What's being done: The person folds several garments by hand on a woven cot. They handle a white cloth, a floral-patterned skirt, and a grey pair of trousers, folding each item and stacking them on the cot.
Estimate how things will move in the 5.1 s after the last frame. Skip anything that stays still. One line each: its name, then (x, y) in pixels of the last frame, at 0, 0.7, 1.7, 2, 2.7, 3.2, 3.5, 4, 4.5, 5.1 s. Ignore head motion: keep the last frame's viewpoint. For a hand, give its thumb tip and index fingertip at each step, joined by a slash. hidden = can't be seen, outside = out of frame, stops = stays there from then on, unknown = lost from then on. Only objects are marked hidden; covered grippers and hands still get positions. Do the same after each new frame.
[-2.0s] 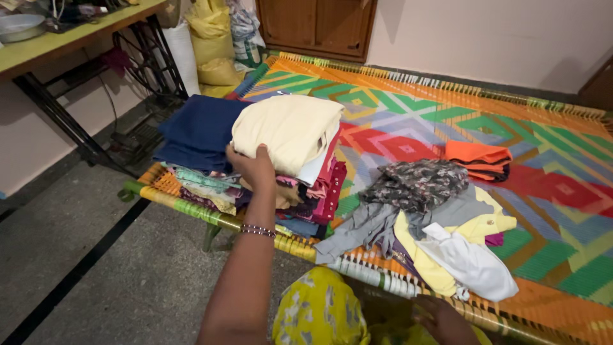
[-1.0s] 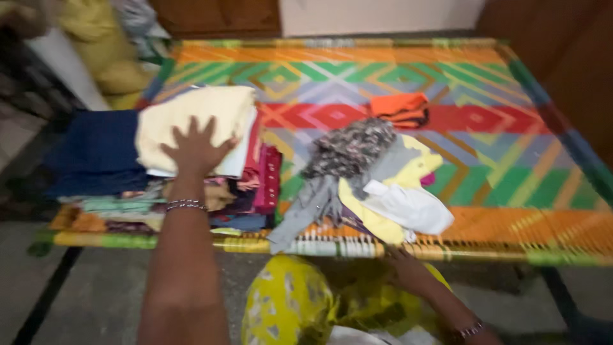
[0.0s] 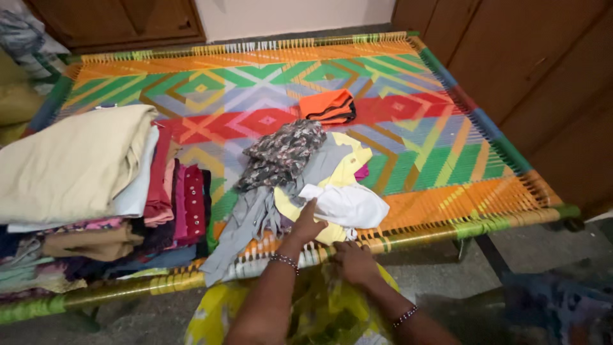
white cloth: (349, 205) (316, 233) (303, 253) (305, 262) outside (292, 272) (292, 262) (291, 257) (286, 256) (285, 144)
left hand: (328, 223)/(314, 198) (275, 267)/(282, 246) (282, 338)/(294, 321) outside outside (210, 296)/(218, 283) (213, 300)/(222, 284) (187, 302)/(200, 283) (170, 279)/(172, 262) (111, 164)/(137, 137)
right hand: (335, 267)/(332, 261) (328, 268)/(329, 264) (297, 293)/(278, 268) (291, 297)/(272, 274) (300, 331)/(290, 325) (341, 233)/(342, 229) (343, 230)/(338, 223) (348, 225)/(342, 220) (364, 212)/(359, 212) (403, 158)/(401, 147)

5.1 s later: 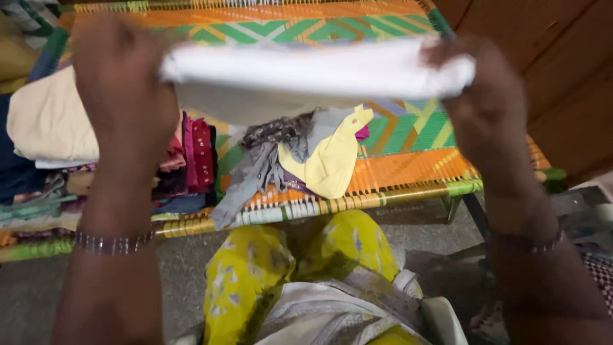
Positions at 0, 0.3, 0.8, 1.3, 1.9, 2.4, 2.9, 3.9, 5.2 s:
white cloth: (311, 77) (299, 209) (295, 264) (296, 258) (299, 256) (303, 251) (295, 246) (289, 150) (305, 220)
left hand: (150, 81)/(175, 55) (221, 268)/(235, 265) outside/(217, 337) (243, 232)/(232, 235) (257, 237)/(246, 231) (259, 226)/(243, 229) (241, 215)/(244, 217) (194, 127)/(194, 107) (249, 246)/(256, 235)
right hand: (433, 84)/(433, 71) (385, 257)/(370, 248) (382, 320)/(373, 310) (336, 232)/(342, 224) (324, 248)/(331, 224) (334, 247)/(331, 224) (334, 244)/(337, 224) (376, 128)/(376, 89) (360, 260)/(349, 254)

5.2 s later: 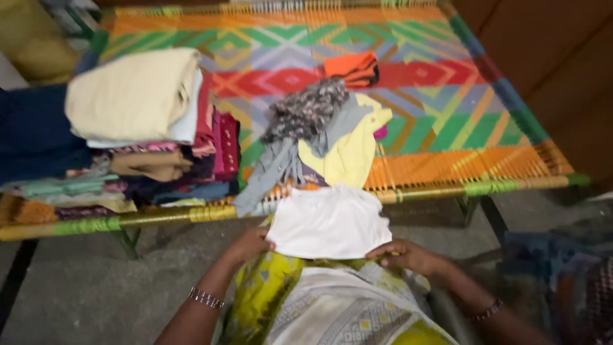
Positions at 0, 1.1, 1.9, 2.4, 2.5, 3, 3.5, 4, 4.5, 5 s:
white cloth: (329, 223) (332, 242) (329, 243) (322, 243) (319, 246) (352, 277) stops
left hand: (274, 245)/(280, 236) (300, 235)/(294, 228) (285, 254)/(282, 245) (284, 252)/(278, 243) (283, 255)/(275, 246) (287, 315)/(289, 302) (321, 287)/(339, 263) (320, 292)/(328, 279) (310, 282)/(323, 261) (294, 316)/(313, 297)
right hand: (382, 264)/(371, 257) (359, 245)/(360, 225) (355, 220)/(350, 212) (337, 230)/(339, 215) (333, 232)/(334, 218) (406, 327)/(406, 319) outside/(411, 331) (398, 337)/(410, 334) outside/(403, 340) outside/(394, 331)

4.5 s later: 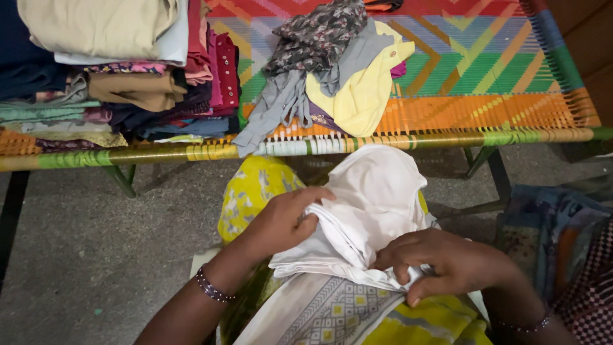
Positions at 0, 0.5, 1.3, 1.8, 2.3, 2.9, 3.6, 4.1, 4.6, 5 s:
white cloth: (359, 218) (360, 217) (367, 220) (368, 219) (368, 194) (382, 30) (354, 103) outside (371, 146) (367, 132)
left hand: (311, 221)/(326, 199) (292, 253)/(313, 235) (311, 276)/(318, 260) (311, 274)/(318, 264) (298, 229)/(307, 216) outside outside outside (322, 187)/(330, 183) (335, 129)/(322, 105)
right hand: (409, 309)/(409, 283) (414, 309)/(398, 273) (405, 242)/(389, 225) (445, 305)/(417, 260) (420, 228)/(407, 200) outside outside (495, 23)/outside (424, 208)/(407, 194) (410, 136)/(407, 132)

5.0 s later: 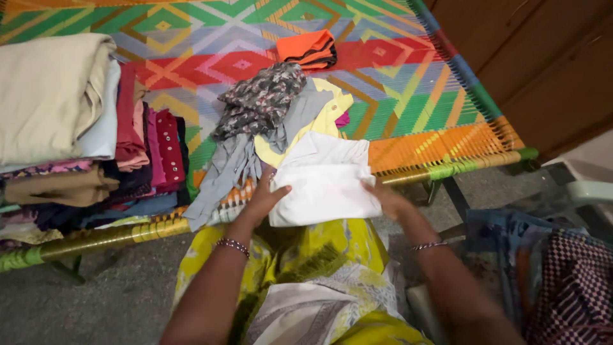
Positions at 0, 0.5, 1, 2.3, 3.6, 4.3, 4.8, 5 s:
white cloth: (323, 184) (323, 179) (323, 179) (329, 164) (350, 233) (349, 227) (333, 200) (312, 217)
left hand: (290, 187)/(274, 164) (294, 224)/(270, 193) (291, 222)/(305, 198) (278, 131)/(301, 120) (346, 275)/(345, 225) (356, 277)/(361, 221) (318, 214)/(324, 196) (293, 204)/(306, 196)
right hand: (363, 183)/(362, 177) (362, 213)/(351, 190) (355, 239)/(351, 197) (403, 116)/(406, 112) (383, 227)/(387, 206) (388, 204)/(384, 186) (379, 149)/(376, 135) (360, 142)/(350, 130)

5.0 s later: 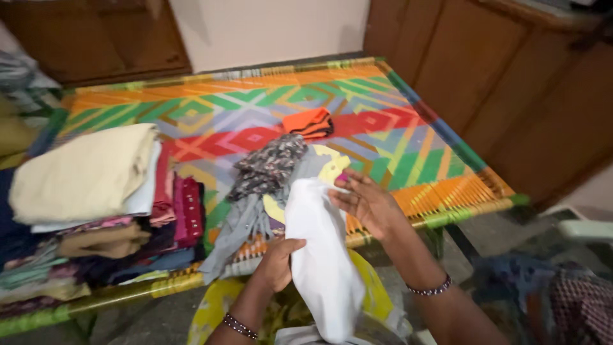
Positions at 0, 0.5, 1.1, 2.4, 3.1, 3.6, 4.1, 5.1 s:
white cloth: (321, 257) (200, 230) outside (82, 161) (88, 168) stops
dark floral-patterned skirt: (268, 166) (268, 166) (268, 166) (268, 166) (268, 166) (268, 166) (277, 154) (284, 161)
left hand: (302, 243)/(314, 235) (151, 245)/(165, 225) (38, 107)/(2, 115) (146, 164)/(114, 147) (293, 205)/(282, 187) (287, 162)/(273, 153) (288, 164)/(287, 170) (276, 193)/(269, 185)
right hand: (356, 183)/(348, 175) (353, 221)/(345, 220) (357, 225)/(351, 220) (346, 253)/(343, 245) (347, 264)/(339, 252) (346, 272)/(338, 258) (339, 274)/(331, 262) (340, 280)/(331, 264)

